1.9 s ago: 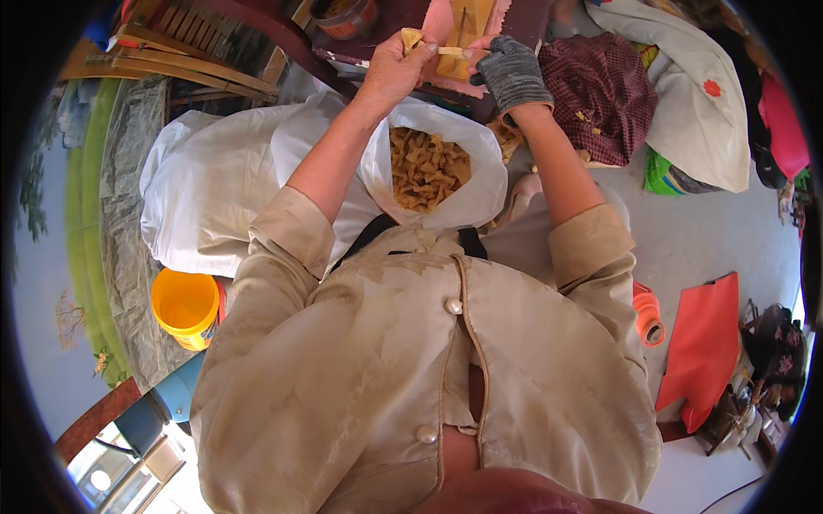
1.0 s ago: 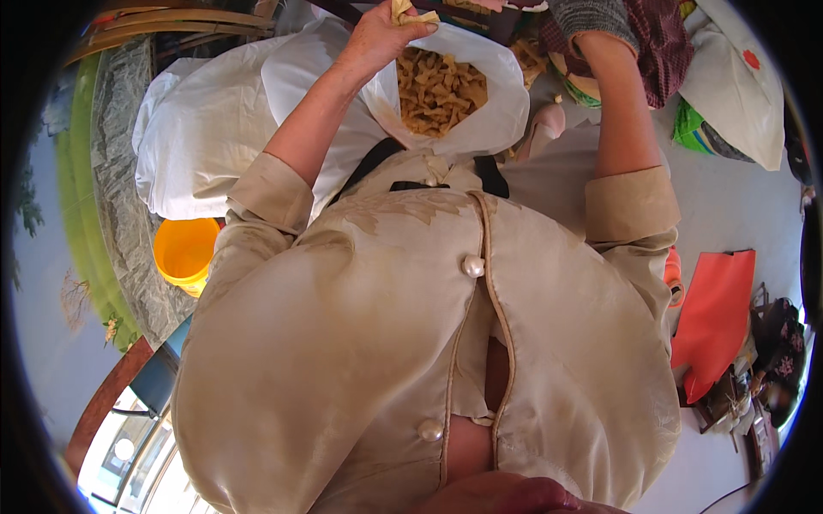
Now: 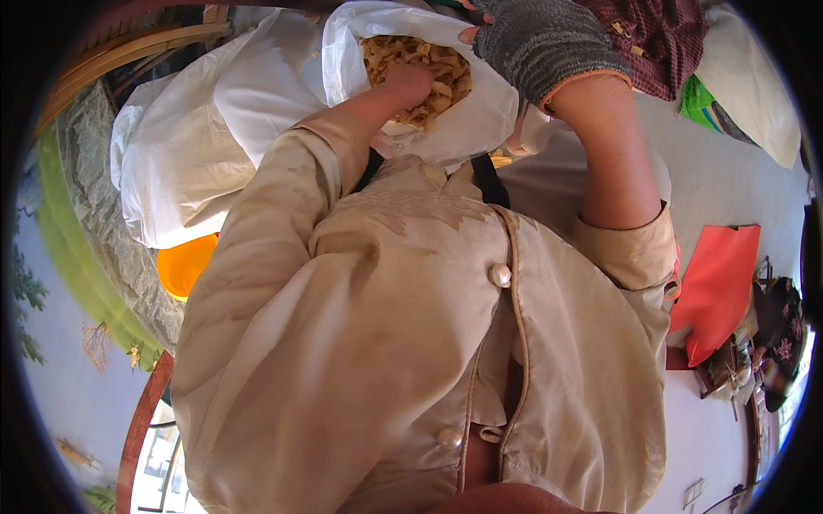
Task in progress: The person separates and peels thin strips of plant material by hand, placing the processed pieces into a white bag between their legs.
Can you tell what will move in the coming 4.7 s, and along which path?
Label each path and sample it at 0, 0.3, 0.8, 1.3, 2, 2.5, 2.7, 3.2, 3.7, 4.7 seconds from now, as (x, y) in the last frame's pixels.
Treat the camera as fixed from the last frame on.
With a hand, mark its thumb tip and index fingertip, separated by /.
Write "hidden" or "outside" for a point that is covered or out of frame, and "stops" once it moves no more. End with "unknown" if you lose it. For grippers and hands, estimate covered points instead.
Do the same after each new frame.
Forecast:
long tan plant strip: (437, 95) (404, 67) (300, 106) (337, 133) (407, 90) (342, 59) (357, 14) (394, 3) (410, 27) outside
left hand: (429, 91)/(422, 84) (397, 66)/(390, 77) (123, 105)/(157, 107) unknown
right hand: (501, 21)/(499, 14) (488, 25)/(485, 14) (448, 34)/(432, 19) (433, 100)/(429, 64) (409, 44)/(396, 26) (389, 77)/(359, 78) (403, 7)/outside (391, 40)/(394, 13) (410, 5)/(417, 3) (397, 17)/(389, 5)

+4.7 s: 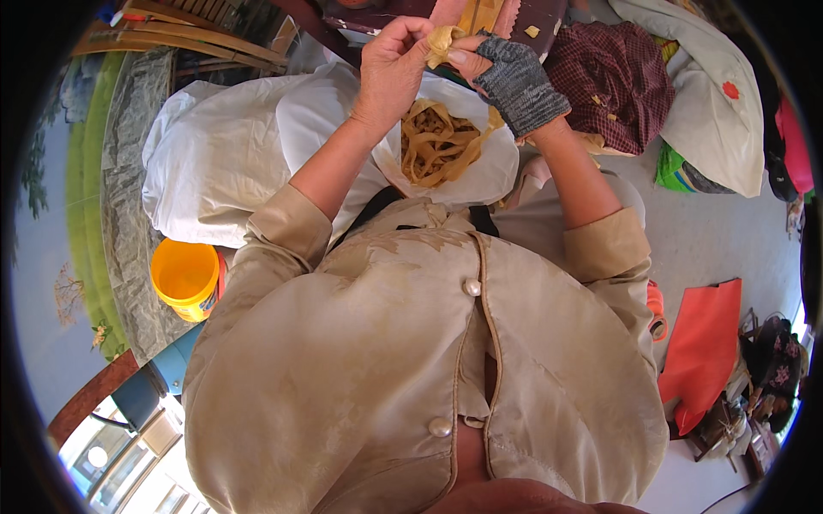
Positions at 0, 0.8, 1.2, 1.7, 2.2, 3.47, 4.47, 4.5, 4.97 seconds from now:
long tan plant strip: (444, 45) (471, 48) (420, 71) (472, 20) (474, 4) (436, 66) (425, 51) stops
left hand: (436, 36)/(440, 30) (442, 70)/(451, 46) (400, 60)/(415, 45) (451, 14)/(457, 14) (454, 2)/(453, 3) (413, 73)/(426, 61) (413, 54)/(418, 39) (413, 52)/(417, 38) (421, 55)/(425, 46)
right hand: (453, 57)/(447, 53) (457, 54)/(465, 57) (426, 86)/(433, 80) (484, 26)/(503, 28) (492, 14)/(502, 19) (439, 52)/(429, 67) (429, 69)/(434, 56) (429, 69)/(435, 57) (437, 46)/(441, 48)

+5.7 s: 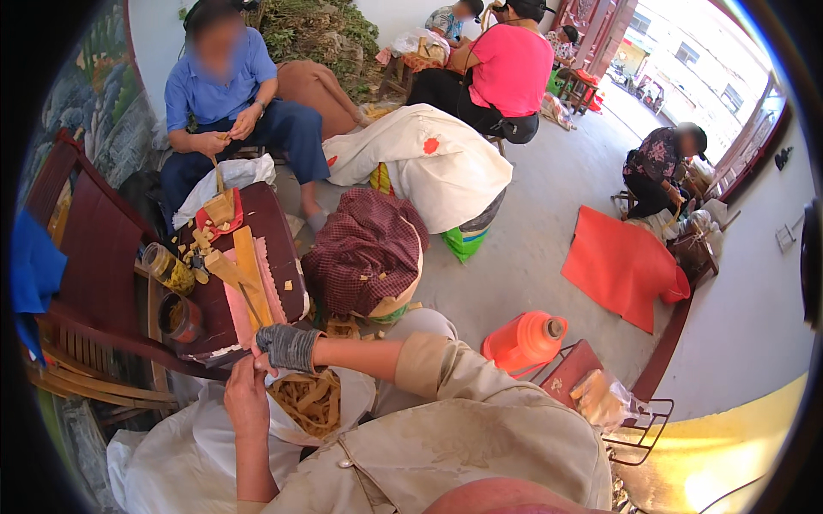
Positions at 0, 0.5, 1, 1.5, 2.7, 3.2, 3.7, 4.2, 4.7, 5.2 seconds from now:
long tan plant strip: (256, 352) (248, 374) (249, 306) (255, 303) (262, 358) (248, 357) (245, 352) (251, 335) (264, 369) (251, 402)
left hand: (255, 370)/(249, 357) (241, 375)/(240, 366) (236, 313)/(241, 310) (241, 309)/(243, 314) (256, 374)/(257, 357) (245, 357)/(247, 351) (242, 357)/(242, 356) (223, 360)/(221, 358) (259, 379)/(257, 365) (196, 393)/(194, 387)
right hand: (255, 361)/(265, 360) (260, 381)/(256, 375) (259, 305)/(267, 297) (268, 302)/(273, 295) (255, 355)/(258, 357) (258, 366)/(263, 354) (251, 361)/(256, 361) (257, 306)/(262, 314) (266, 377)/(275, 380) (260, 392)/(263, 385)

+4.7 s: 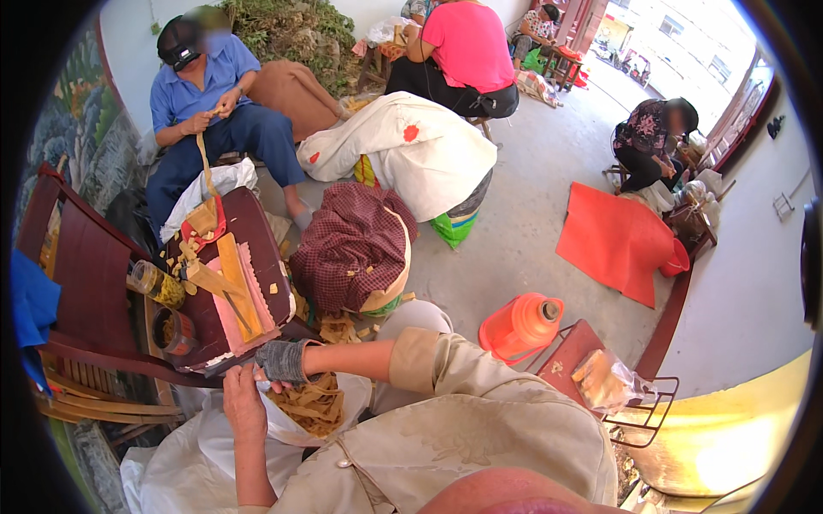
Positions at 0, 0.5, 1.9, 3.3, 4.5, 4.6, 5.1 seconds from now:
long tan plant strip: (257, 373) (246, 406) (238, 314) (287, 351) (318, 342) (332, 341) (268, 377)
short knotted tan strip: hidden hidden hidden (220, 332) (243, 346) (289, 387) hidden
left hand: (253, 383)/(250, 369) (196, 401)/(194, 395) (227, 324)/(230, 317) (224, 330)/(225, 326) (250, 347)/(253, 349) (276, 372)/(274, 369) (263, 369)/(268, 361)
right hand: (259, 381)/(269, 383) (253, 396)/(256, 389) (246, 312)/(258, 307) (243, 319)/(243, 320) (270, 297)/(278, 287) (277, 305)/(283, 294) (263, 379)/(263, 371)

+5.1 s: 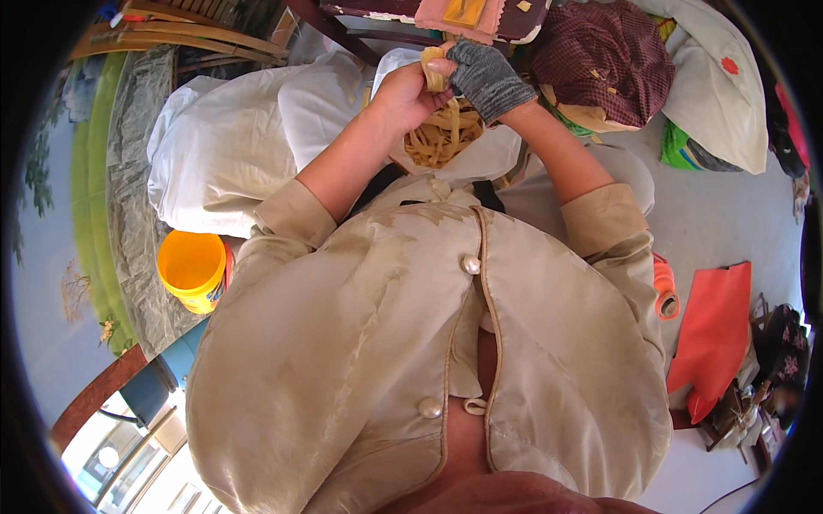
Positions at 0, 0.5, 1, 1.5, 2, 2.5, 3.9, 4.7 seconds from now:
long tan plant strip: (435, 69) (444, 49) (442, 26) (448, 9) (461, 15) (434, 42) (437, 32) (440, 42)
left hand: (434, 59)/(448, 57) (428, 43)/(434, 25) (434, 32)/(447, 27) (438, 22)/(442, 14) (423, 22)/(424, 9) (410, 37)/(420, 27) (454, 60)/(470, 70) (427, 32)/(443, 20)
right hand: (432, 66)/(435, 59) (446, 22)/(437, 44) (448, 40)/(449, 19) (453, 18)/(449, 20) outside/(503, 2) (434, 44)/(444, 55) (443, 42)/(449, 32) (443, 34)/(438, 50)

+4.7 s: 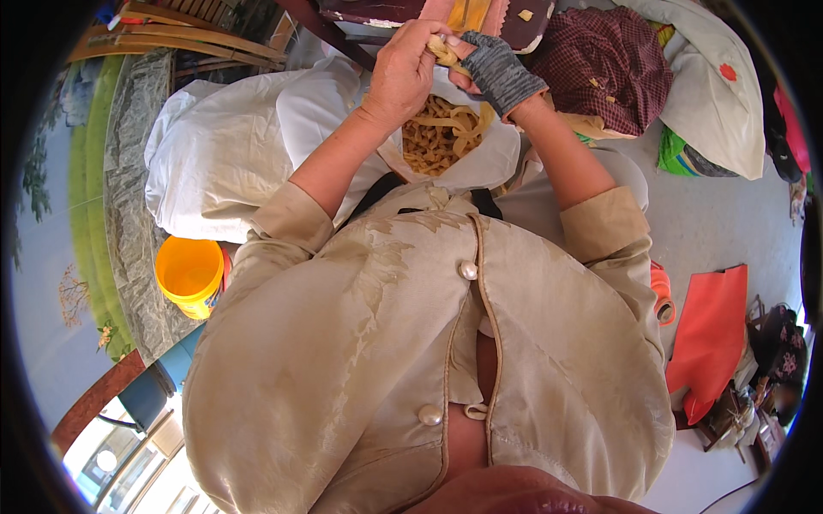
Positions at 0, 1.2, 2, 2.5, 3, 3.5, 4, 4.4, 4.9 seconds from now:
long tan plant strip: (444, 53) (479, 39) (442, 53) (460, 6) outside (481, 56) (522, 92) (441, 72) (427, 54)
left hand: (430, 43)/(447, 30) (464, 45)/(460, 61) (421, 54)/(435, 38) (443, 11)/(450, 9) outside (468, 95)/(468, 75) (441, 112)/(426, 137) (350, 9)/(368, 56) (431, 52)/(456, 56)
right hand: (446, 45)/(441, 60) (488, 16)/(488, 26) (432, 61)/(446, 59) (473, 16)/(490, 21) outside (484, 6)/(479, 10) outside outside/(515, 4) (438, 64)/(441, 57)

